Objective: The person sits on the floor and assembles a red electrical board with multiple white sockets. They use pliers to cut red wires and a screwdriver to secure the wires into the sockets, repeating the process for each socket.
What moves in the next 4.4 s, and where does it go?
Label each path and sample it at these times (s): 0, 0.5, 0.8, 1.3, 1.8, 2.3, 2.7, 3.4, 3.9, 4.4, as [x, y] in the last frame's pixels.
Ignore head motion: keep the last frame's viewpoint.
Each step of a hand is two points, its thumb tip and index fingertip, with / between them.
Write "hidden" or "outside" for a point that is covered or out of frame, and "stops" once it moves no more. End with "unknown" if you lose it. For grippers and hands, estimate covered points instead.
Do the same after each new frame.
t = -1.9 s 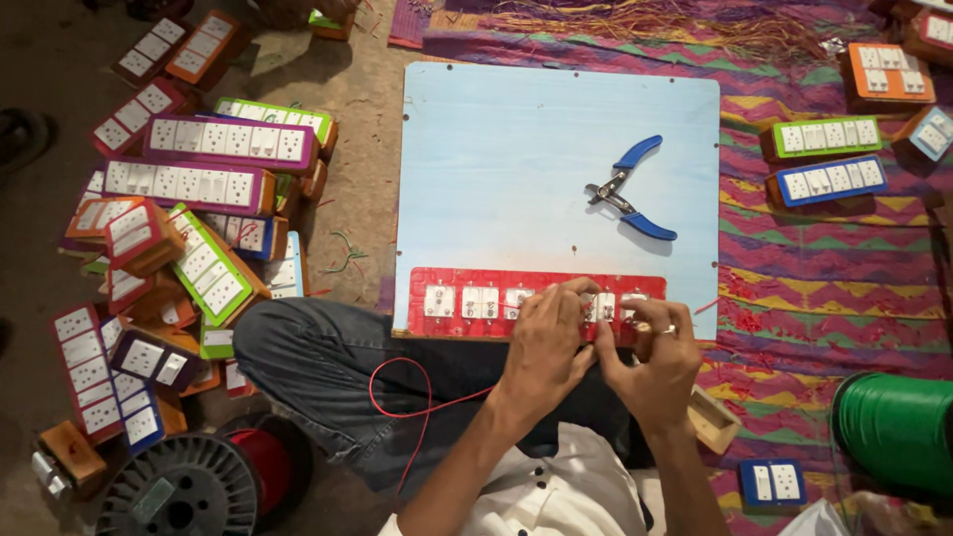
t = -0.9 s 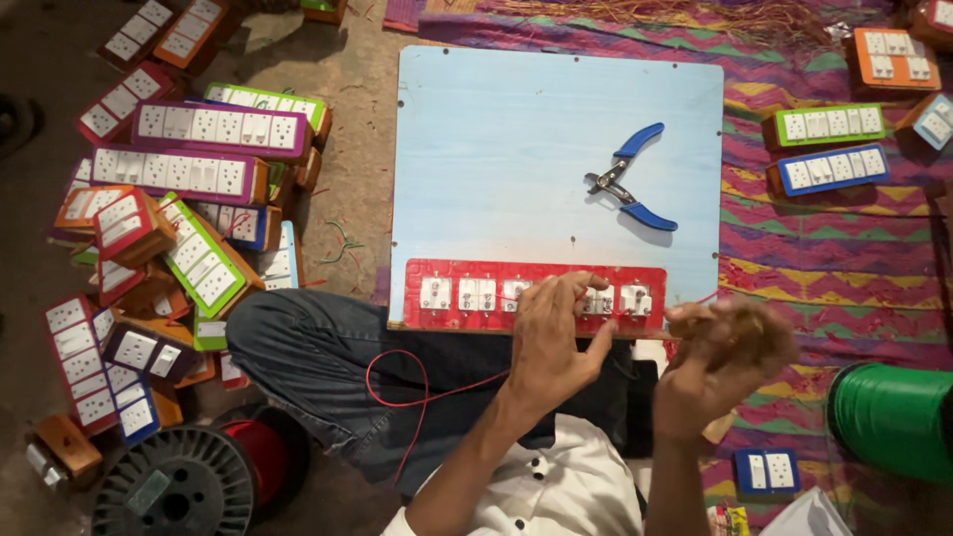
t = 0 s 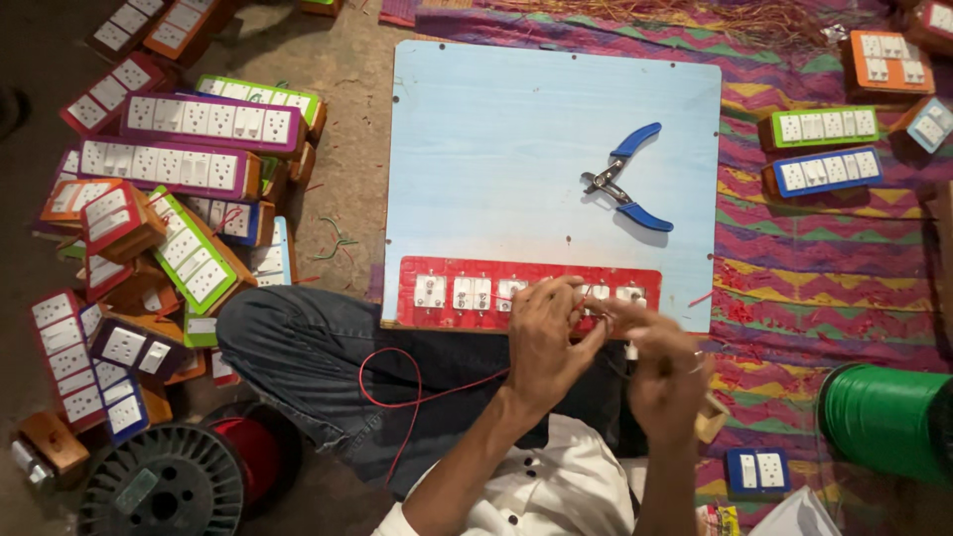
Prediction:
yellow-handled screwdriver: [628, 314] [647, 318] [633, 323] [627, 320] [635, 321] [616, 313] [616, 310] [619, 310] [626, 312] [628, 309]
long red wire: [417, 396] [422, 395] [422, 398] [420, 396] [425, 398] [391, 427] [394, 430] [394, 431] [394, 433] [393, 425]
left hand: [608, 319]/[589, 302] [613, 320]/[587, 288] [591, 313]/[577, 309] [590, 312]/[578, 300] [581, 342]/[570, 326] [572, 332]/[581, 304] [571, 328]/[579, 304] [572, 325]/[578, 301] [590, 314]/[588, 291] [590, 308]/[582, 287]
right hand: [646, 329]/[644, 325] [693, 337]/[709, 323] [649, 333]/[661, 315] [641, 345]/[636, 339] [641, 323]/[634, 317] [641, 317]/[633, 316] [642, 317]/[630, 315] [625, 322]/[625, 317] [622, 309]/[638, 304] [620, 321]/[651, 290]

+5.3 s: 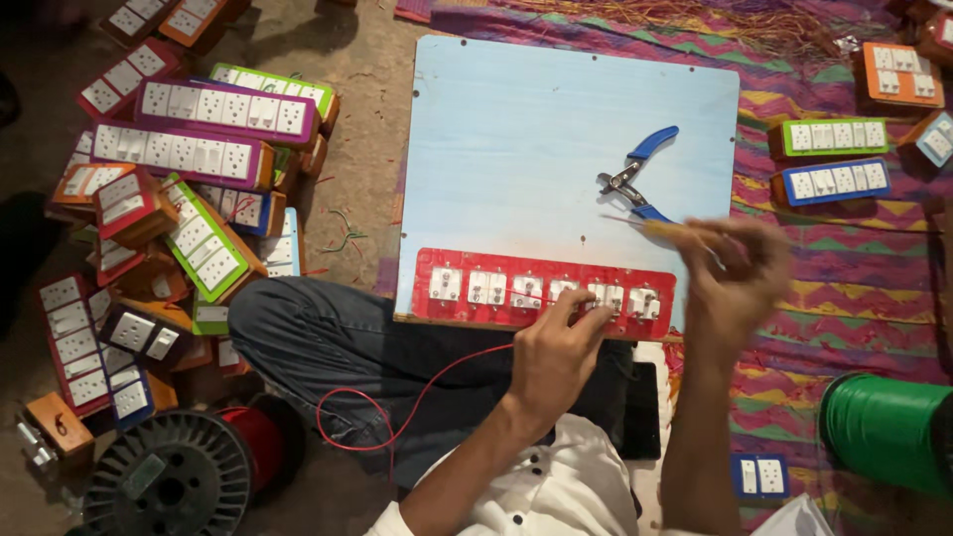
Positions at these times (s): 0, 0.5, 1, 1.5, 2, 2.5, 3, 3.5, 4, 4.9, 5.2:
blue-handled wire cutter pliers: [634, 180] [654, 179] [662, 342] [557, 365] [583, 387] [632, 358] [645, 355] [696, 328] [604, 193] stops
yellow-handled screwdriver: [663, 229] [565, 261] [565, 261] [565, 261] [565, 261] [565, 261] [565, 261] [565, 261] [572, 261] [578, 328] [584, 311]
long red wire: [395, 429] [395, 431] [397, 433] [391, 435] [393, 441] [411, 426] [423, 383] [429, 375] [414, 389] stops
left hand: [605, 328]/[607, 309] [597, 326]/[599, 303] [575, 334]/[572, 315] [539, 331]/[532, 321] [562, 385]/[540, 378] [574, 335]/[579, 326] [611, 339]/[597, 321] [645, 353]/[598, 320] [560, 324]/[538, 307] [552, 323]/[543, 310] [553, 330]/[548, 309]
right hand: [686, 233]/[722, 228] [617, 228]/[659, 139] [660, 354]/[634, 359] [539, 369]/[539, 371] [570, 392]/[577, 372] [616, 359]/[645, 328] [634, 364]/[650, 323] [666, 327]/[684, 314] [575, 263]/[574, 258] [560, 355]/[578, 332] [574, 352]/[588, 330]

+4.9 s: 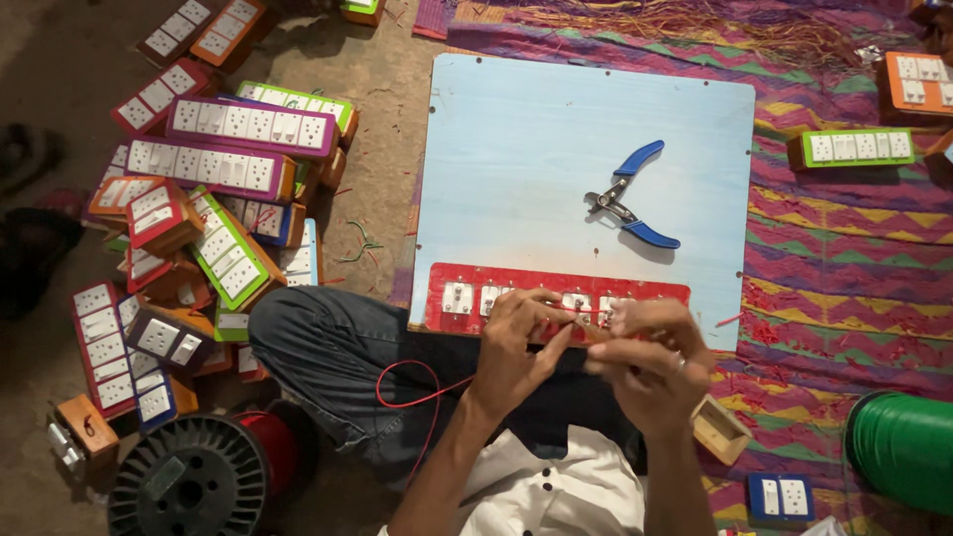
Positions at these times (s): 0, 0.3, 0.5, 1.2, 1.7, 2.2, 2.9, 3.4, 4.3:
yellow-handled screwdriver: [599, 333] [605, 317] [695, 320] [618, 361] [611, 356] [619, 312] [601, 324] [597, 336] [601, 328]
left hand: [570, 328]/[562, 315] [571, 335]/[567, 314] [577, 318]/[553, 307] [556, 314]/[558, 305] [556, 325]/[558, 311] [572, 328]/[550, 323] [560, 327]/[568, 316] [555, 327]/[573, 318] [549, 328]/[522, 321]
right hand: [580, 360]/[599, 338] [594, 358]/[608, 336] [665, 318]/[685, 294] [590, 334]/[598, 322] [582, 341]/[588, 323] [601, 335]/[614, 284] [610, 335]/[604, 331] [600, 352]/[604, 335] [606, 335]/[635, 318]

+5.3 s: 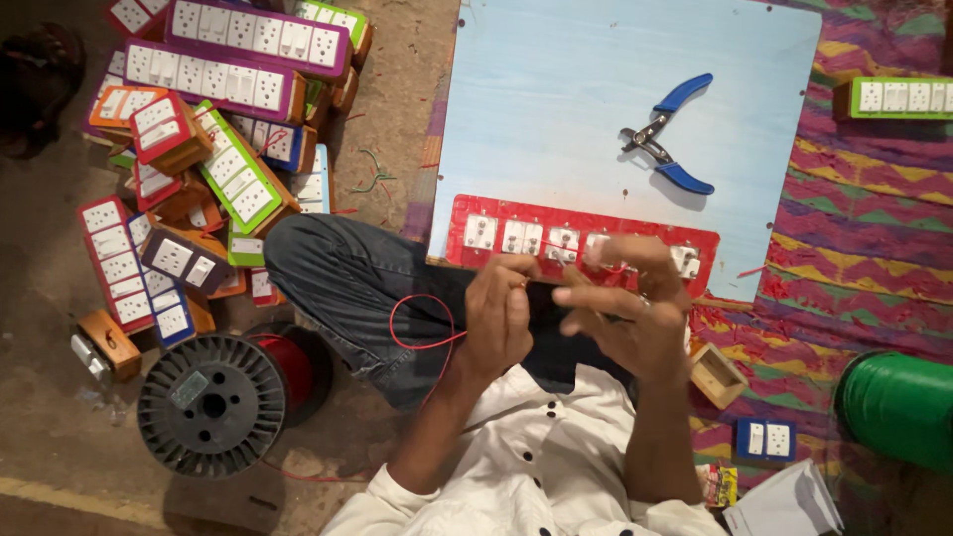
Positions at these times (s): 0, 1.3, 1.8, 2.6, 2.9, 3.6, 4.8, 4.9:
blue-handled wire cutter pliers: [661, 136] [661, 136] [661, 136] [659, 118] [744, 133] [538, 307] [590, 287] [592, 284]
yellow-handled screwdriver: [581, 283] [590, 267] [587, 277] [595, 212] stops
long red wire: [450, 337] [451, 336] [449, 336] [447, 346] [447, 349] [412, 302] [434, 308] [433, 306]
left hand: [535, 278]/[529, 275] [541, 268]/[554, 246] [560, 286]/[561, 246] [562, 252]/[558, 239] [563, 245]/[553, 235] [525, 275]/[515, 262] [538, 260]/[550, 247] [537, 260]/[552, 247]
right hand: [569, 288]/[565, 281] [603, 265]/[588, 261] [578, 278]/[574, 268] [635, 156]/[659, 96] [727, 147]/[756, 124] [520, 310]/[513, 320] [579, 304]/[614, 249] [579, 304]/[612, 244]

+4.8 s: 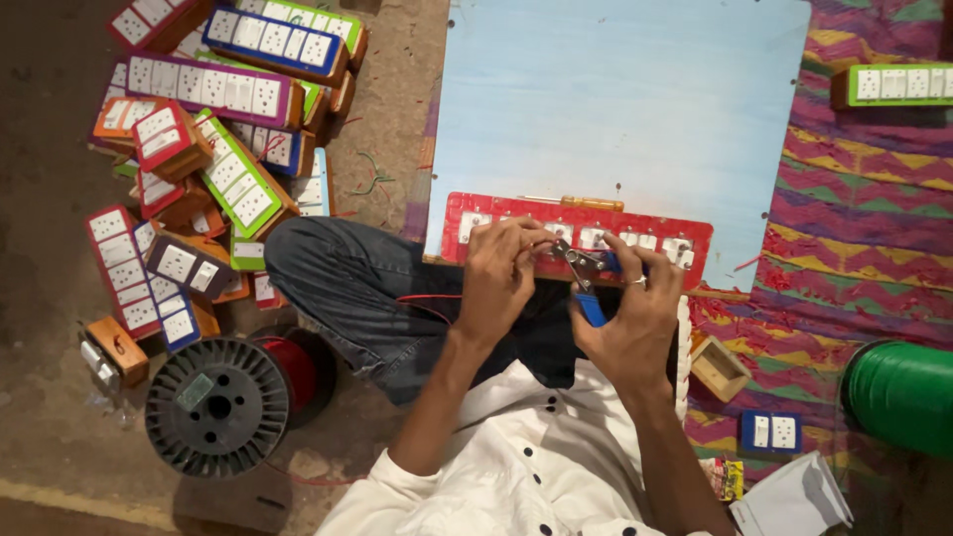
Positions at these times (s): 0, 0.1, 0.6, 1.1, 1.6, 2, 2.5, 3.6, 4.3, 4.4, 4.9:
blue-handled wire cutter pliers: [587, 272] [588, 269] [614, 281] [628, 107] stops
yellow-handled screwdriver: [579, 201] [579, 201] [579, 201] [573, 196] [682, 229] [565, 259] [559, 265] [555, 238] [572, 242] [575, 247] [567, 247]
red board with white sockets: [576, 240] [576, 240] [576, 240] [577, 233] [579, 231] [583, 234] [579, 231] [573, 230] [586, 234] [585, 230] [595, 231]
left hand: [533, 247]/[545, 233] [533, 247]/[547, 234] [588, 263]/[553, 234] [535, 242]/[509, 246] [534, 235]/[500, 247] [531, 240]/[507, 245] [519, 239]/[515, 230] [532, 237]/[498, 249] [536, 242]/[512, 240] [535, 242]/[515, 237] [546, 244]/[526, 237]
right hand: [576, 290]/[608, 233] [576, 290]/[606, 228] [598, 293]/[630, 236] [593, 196]/[593, 167] [711, 208]/[685, 196] [548, 246]/[550, 232] [534, 254]/[548, 254] [577, 231]/[587, 223] [550, 251]/[554, 218] [543, 252]/[560, 227] [555, 260]/[557, 233]

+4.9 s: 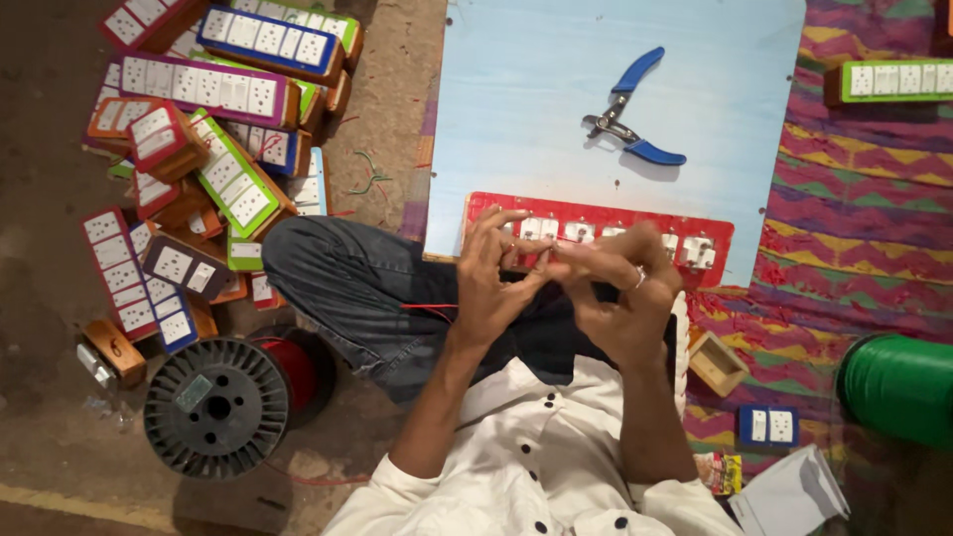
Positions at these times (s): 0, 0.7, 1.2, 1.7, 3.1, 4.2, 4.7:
yellow-handled screwdriver: [572, 259] [578, 252] [564, 263] [550, 263] [558, 258] [559, 254] [552, 263]
left hand: [549, 252]/[529, 245] [541, 251]/[506, 260] [536, 252]/[509, 255] [504, 274]/[504, 274] [513, 275]/[525, 241] [523, 255]/[525, 231] [537, 252]/[520, 238]
right hand: [558, 269]/[561, 243] [570, 255]/[592, 232] [536, 273]/[556, 247] [572, 255]/[545, 259] [551, 258]/[554, 248] [556, 256]/[557, 246] [575, 253]/[553, 243]

